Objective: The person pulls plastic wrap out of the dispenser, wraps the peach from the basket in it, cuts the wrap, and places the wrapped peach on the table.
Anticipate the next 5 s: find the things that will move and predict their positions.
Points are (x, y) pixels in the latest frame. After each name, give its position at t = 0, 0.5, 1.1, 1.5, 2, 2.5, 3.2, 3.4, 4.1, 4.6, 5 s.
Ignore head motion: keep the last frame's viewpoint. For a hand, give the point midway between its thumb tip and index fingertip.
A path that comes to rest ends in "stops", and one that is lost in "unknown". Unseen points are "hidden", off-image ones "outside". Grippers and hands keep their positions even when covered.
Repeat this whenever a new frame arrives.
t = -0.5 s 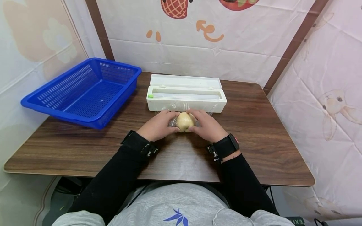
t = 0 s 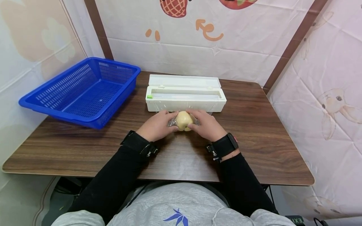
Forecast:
yellow-pink peach: (184, 121) (187, 118) (186, 113) (187, 113) (186, 113) (181, 113) (188, 115) (186, 109) (179, 110) (170, 121) (162, 129)
clear plastic wrap sheet: (184, 110) (186, 109) (187, 107) (188, 109) (188, 109) (195, 114) (196, 115) (196, 109) (191, 111) (186, 117) (180, 119)
left hand: (172, 120) (176, 119) (176, 116) (176, 116) (177, 114) (171, 113) (181, 116) (180, 111) (173, 113) (166, 123) (160, 135)
right hand: (179, 118) (179, 115) (181, 109) stops

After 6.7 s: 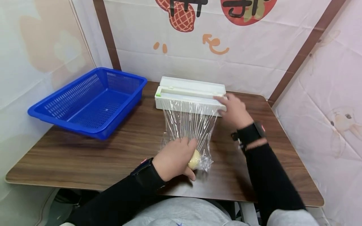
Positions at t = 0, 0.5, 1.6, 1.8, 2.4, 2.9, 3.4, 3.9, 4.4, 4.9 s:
yellow-pink peach: (193, 159) (188, 156) (188, 142) (188, 141) (190, 137) (190, 133) stops
white plastic wrap dispenser: (191, 97) (196, 107) stops
clear plastic wrap sheet: (188, 126) (190, 127) (191, 119) (191, 118) (191, 116) (191, 116) (190, 119) (189, 122) (190, 124) (191, 125)
left hand: (185, 165) (177, 157) (179, 144) (180, 143) (181, 135) (182, 132) (183, 131) (181, 133) (182, 131) (181, 127)
right hand: (206, 106) (181, 158) (183, 144) (185, 142) (185, 134) (185, 130) (185, 130) (186, 135) (188, 132) (186, 134)

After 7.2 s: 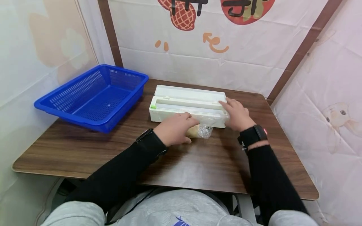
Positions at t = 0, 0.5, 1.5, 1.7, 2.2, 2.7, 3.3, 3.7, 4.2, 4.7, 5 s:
yellow-pink peach: (193, 131) (196, 129) (187, 127) (183, 128) (179, 137) (174, 146) (176, 151) (196, 147) (187, 148) (188, 140) (190, 137)
white plastic wrap dispenser: (189, 107) (193, 106) (194, 102) (193, 101) (192, 100) (193, 99) (191, 98) (190, 97) (191, 100) stops
clear plastic wrap sheet: (203, 130) (202, 128) (196, 126) (193, 126) (188, 126) (183, 128) (183, 128) (187, 121) (188, 120) (186, 117) (188, 116)
left hand: (188, 132) (188, 129) (178, 127) (176, 130) (172, 138) (167, 146) (168, 152) (187, 149) (180, 151) (182, 140) (183, 136)
right hand: (214, 110) (203, 113) (200, 109) (199, 109) (198, 108) (199, 107) (199, 105) (209, 105) (182, 152) (186, 139) (188, 130)

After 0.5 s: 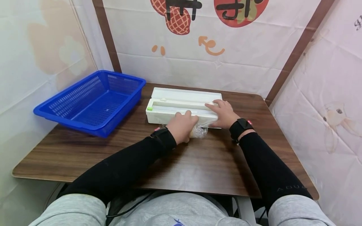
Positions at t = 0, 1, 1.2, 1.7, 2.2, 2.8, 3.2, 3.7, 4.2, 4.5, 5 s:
yellow-pink peach: (192, 131) (183, 129) (179, 130) (175, 140) (169, 149) (171, 153) (192, 149) (183, 150) (184, 142) (186, 139) (182, 129)
white plastic wrap dispenser: (186, 108) (188, 104) (187, 103) (186, 102) (187, 101) (186, 101) (183, 99) (182, 103) stops
clear plastic wrap sheet: (200, 130) (193, 128) (189, 128) (184, 128) (179, 130) (180, 130) (183, 123) (184, 122) (183, 119) stops
left hand: (185, 131) (174, 129) (171, 132) (167, 141) (162, 149) (163, 154) (183, 151) (176, 153) (178, 142) (179, 139) (175, 127)
right hand: (199, 115) (197, 112) (196, 111) (195, 110) (196, 109) (196, 107) (205, 107) (177, 154) (182, 141) (184, 132) (180, 129)

